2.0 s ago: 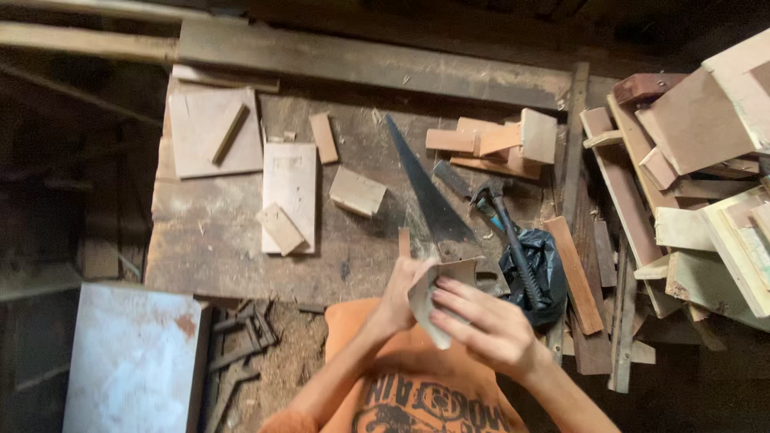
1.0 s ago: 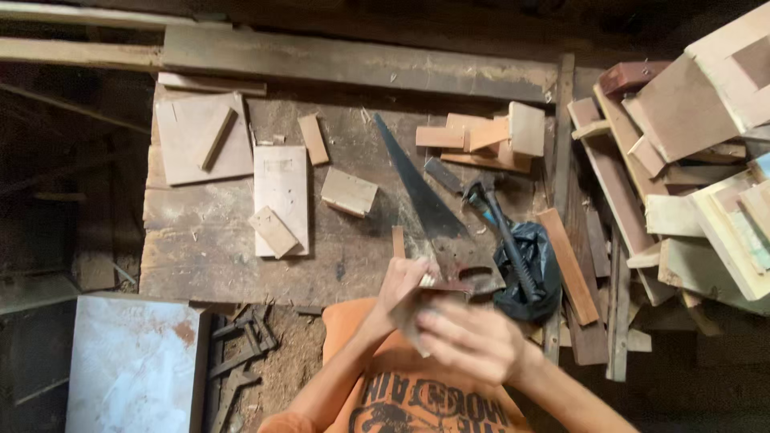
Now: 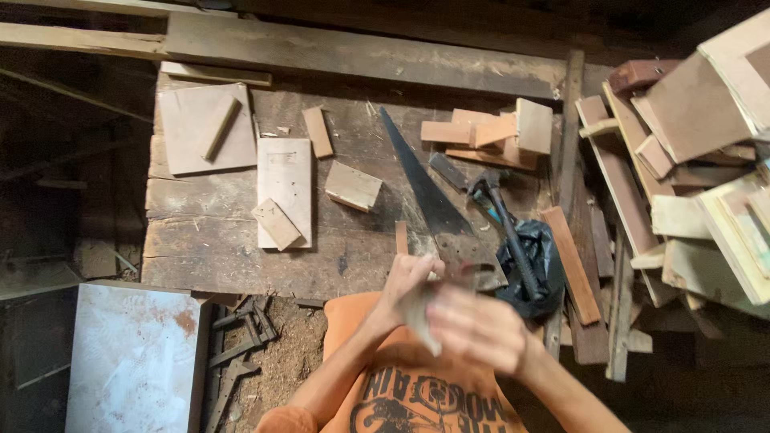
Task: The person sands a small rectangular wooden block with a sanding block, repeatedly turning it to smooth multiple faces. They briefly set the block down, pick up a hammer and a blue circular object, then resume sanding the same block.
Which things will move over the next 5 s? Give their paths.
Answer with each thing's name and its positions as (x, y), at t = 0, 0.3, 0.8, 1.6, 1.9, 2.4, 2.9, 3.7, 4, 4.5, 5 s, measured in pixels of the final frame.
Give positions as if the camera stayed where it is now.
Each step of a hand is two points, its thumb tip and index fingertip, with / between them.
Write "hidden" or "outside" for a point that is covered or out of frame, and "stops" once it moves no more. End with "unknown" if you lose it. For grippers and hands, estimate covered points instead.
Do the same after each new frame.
sandpaper sheet with pale backing: (428, 309) (442, 287) (431, 301) (430, 316) (440, 299) (431, 314) (436, 316) (435, 333) (441, 294) (431, 330) (438, 295)
left hand: (442, 308)/(429, 270) (435, 285)/(442, 261) (442, 276)/(431, 275) (437, 256)/(436, 282) (437, 288)/(435, 291) (442, 281)/(433, 289) (446, 286)/(437, 289) (433, 267)/(443, 279) (439, 288)/(432, 286) (431, 261)/(445, 281) (435, 264)/(438, 279)
right hand: (443, 323)/(437, 318) (460, 322)/(441, 315) (461, 303)/(434, 288) (438, 318)/(431, 307) (446, 313)/(439, 300) (446, 321)/(438, 309) (459, 312)/(427, 303) (440, 330)/(432, 324) (443, 330)/(437, 304) (432, 323)/(427, 319) (440, 304)/(433, 290)

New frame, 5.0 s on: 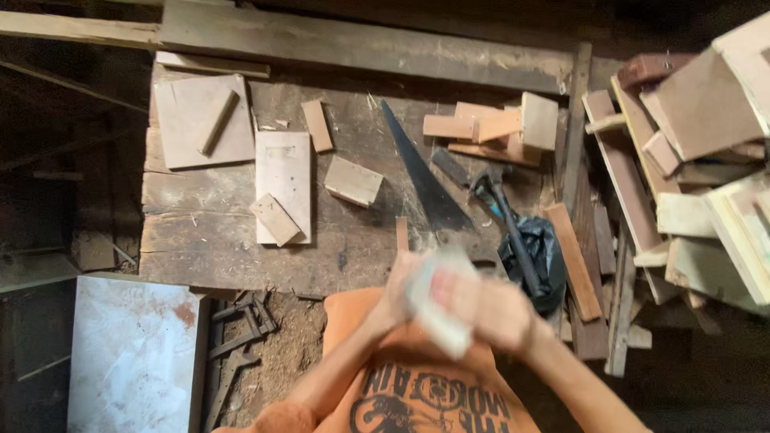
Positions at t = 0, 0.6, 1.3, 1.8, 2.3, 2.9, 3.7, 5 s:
sandpaper sheet with pale backing: (442, 298) (436, 322) (463, 293) (452, 290) (493, 301) (455, 281) (444, 308) (451, 313)
left hand: (438, 265)/(441, 280) (439, 272)/(442, 267) (434, 275)/(431, 264) (443, 281)/(441, 280) (422, 254)/(430, 274) (422, 259)/(421, 282) (445, 276)/(449, 297) (444, 277)/(451, 302)
right hand: (443, 307)/(436, 294) (444, 320)/(434, 316) (469, 300)/(468, 279) (456, 299)/(452, 283) (485, 289)/(480, 270) (459, 312)/(441, 292) (455, 322)/(442, 313) (459, 331)/(445, 320)

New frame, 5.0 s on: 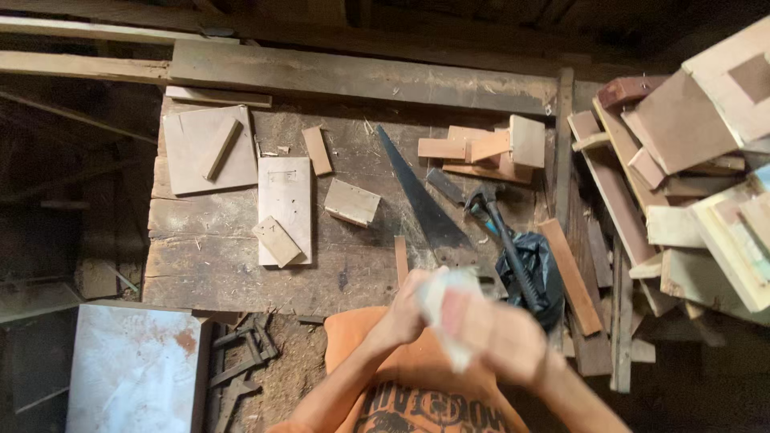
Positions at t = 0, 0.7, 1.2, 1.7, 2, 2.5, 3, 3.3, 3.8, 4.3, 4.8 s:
sandpaper sheet with pale backing: (450, 313) (452, 296) (447, 327) (459, 300) (453, 325) (461, 313) (457, 322) (458, 321) (457, 309) (454, 338) (462, 292)
left hand: (442, 278)/(450, 303) (444, 290)/(452, 292) (450, 271)/(445, 305) (447, 295)/(449, 308) (456, 294)/(449, 307) (452, 306)/(451, 315) (459, 308)/(452, 308) (450, 314)/(449, 309) (450, 314)/(454, 303) (456, 288)/(456, 301) (448, 313)/(448, 288)
right hand: (459, 330)/(444, 319) (473, 326)/(456, 311) (448, 353)/(441, 338) (453, 336)/(455, 313) (458, 347)/(450, 340) (465, 350)/(455, 337) (468, 341)/(452, 333) (476, 342)/(451, 323) (478, 348)/(452, 332) (454, 358)/(442, 349) (478, 318)/(461, 308)

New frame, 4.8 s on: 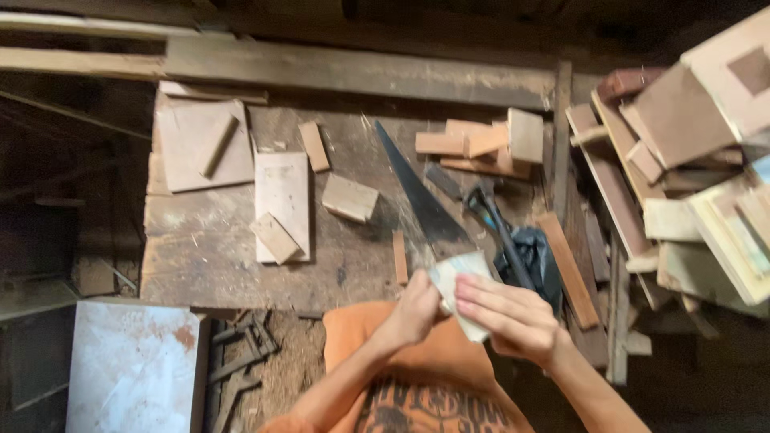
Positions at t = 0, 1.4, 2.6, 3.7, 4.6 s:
sandpaper sheet with pale backing: (463, 291) (485, 265) (444, 307) (434, 349) (447, 336)
left hand: (447, 312)/(448, 287) (445, 276)/(444, 263) (442, 291)/(455, 266) (441, 280)/(444, 286) (446, 275)/(443, 286)
right hand: (478, 318)/(461, 307) (491, 263)/(500, 236) (445, 340)/(434, 327) (437, 361)/(426, 353) (466, 354)/(450, 335)

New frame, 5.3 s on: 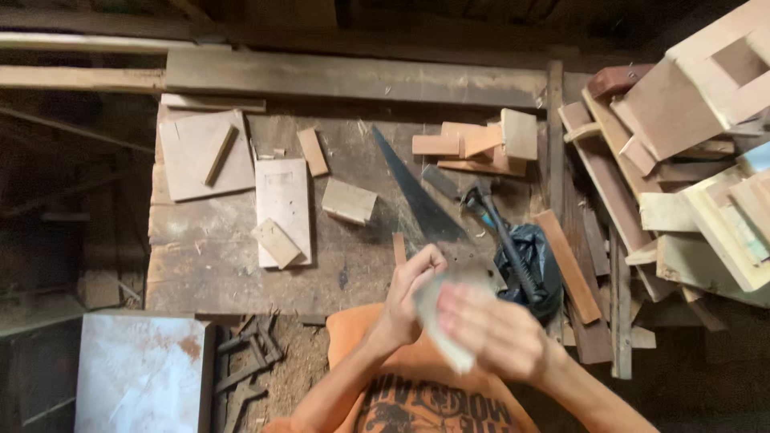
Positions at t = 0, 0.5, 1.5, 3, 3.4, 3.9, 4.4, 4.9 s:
sandpaper sheet with pale backing: (452, 315) (440, 330) (445, 325) (440, 348) (431, 355) (457, 301) (443, 339) (452, 338)
left hand: (431, 274)/(432, 281) (431, 271)/(430, 279) (445, 282)/(436, 279) (450, 266)/(461, 260) (445, 268)/(460, 263) (447, 284)/(456, 275) stops
right hand: (456, 332)/(447, 318) (452, 327)/(435, 320) (447, 319)/(435, 317) (453, 348)/(438, 337) (439, 360)/(427, 348) (467, 324)/(453, 312) (444, 340)/(437, 332) (468, 328)/(442, 323)

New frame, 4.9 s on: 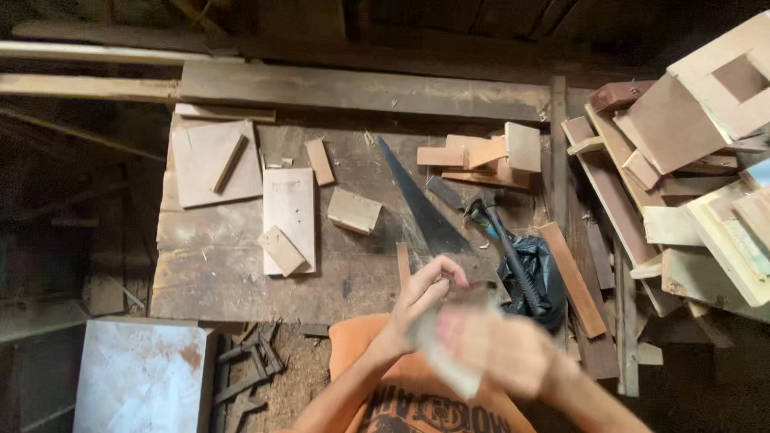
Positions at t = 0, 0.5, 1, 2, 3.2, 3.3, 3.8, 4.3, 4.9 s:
sandpaper sheet with pale backing: (451, 339) (452, 310) (450, 338) (444, 344) (454, 296) (438, 337) (450, 297) (449, 297) (453, 282)
left hand: (443, 281)/(458, 280) (442, 276)/(455, 275) (443, 279)/(460, 275) (442, 283)/(459, 278) (439, 277)/(450, 271) (435, 267)/(448, 269) (434, 266)/(444, 269) (442, 280)/(447, 273) (434, 279)/(445, 276)
right hand: (467, 330)/(441, 325) (456, 329)/(446, 321) (452, 336)/(445, 330) (453, 347)/(442, 341) (461, 320)/(447, 305) (451, 345)/(432, 334) (456, 314)/(445, 298) (470, 315)/(454, 306) (465, 315)/(444, 300)

